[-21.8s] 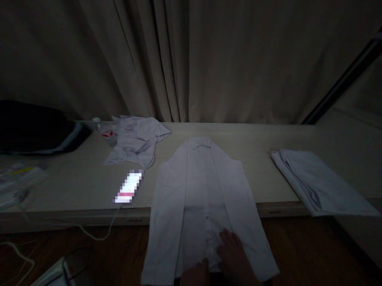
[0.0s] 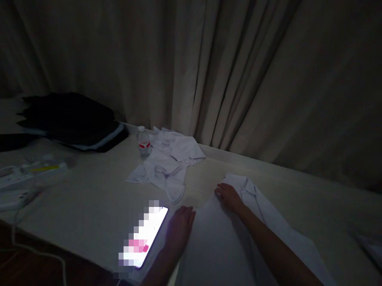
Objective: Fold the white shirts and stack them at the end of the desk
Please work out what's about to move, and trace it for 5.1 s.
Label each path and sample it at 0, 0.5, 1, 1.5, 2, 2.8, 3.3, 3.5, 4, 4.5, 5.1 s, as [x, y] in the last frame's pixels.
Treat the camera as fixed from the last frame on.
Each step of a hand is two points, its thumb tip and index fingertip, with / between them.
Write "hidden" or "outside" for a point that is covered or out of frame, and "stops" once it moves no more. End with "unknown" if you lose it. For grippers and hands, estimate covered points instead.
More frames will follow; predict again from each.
white collared button-up shirt: [251, 245] [247, 242] [245, 241] [243, 240] [246, 237] [254, 238] [253, 238] [254, 239] [252, 239] [251, 239] [246, 236]
left hand: [193, 214]/[193, 210] [195, 212]/[195, 213] [197, 209]/[197, 212] [195, 210]/[195, 213] [195, 208]/[194, 213] [223, 191]/[222, 190] [215, 179]/[211, 180] [215, 176]/[209, 179] [208, 181]/[205, 183] [211, 178]/[203, 177] [204, 184]/[200, 188]
right hand: [221, 195]/[214, 191] [215, 197]/[212, 197] [227, 188]/[227, 187] [229, 186]/[229, 183] [229, 188]/[229, 182] [243, 185]/[242, 183] [238, 187]/[236, 184] [234, 188]/[231, 185] [230, 192]/[226, 189] [229, 190]/[225, 188] [213, 184]/[210, 183]

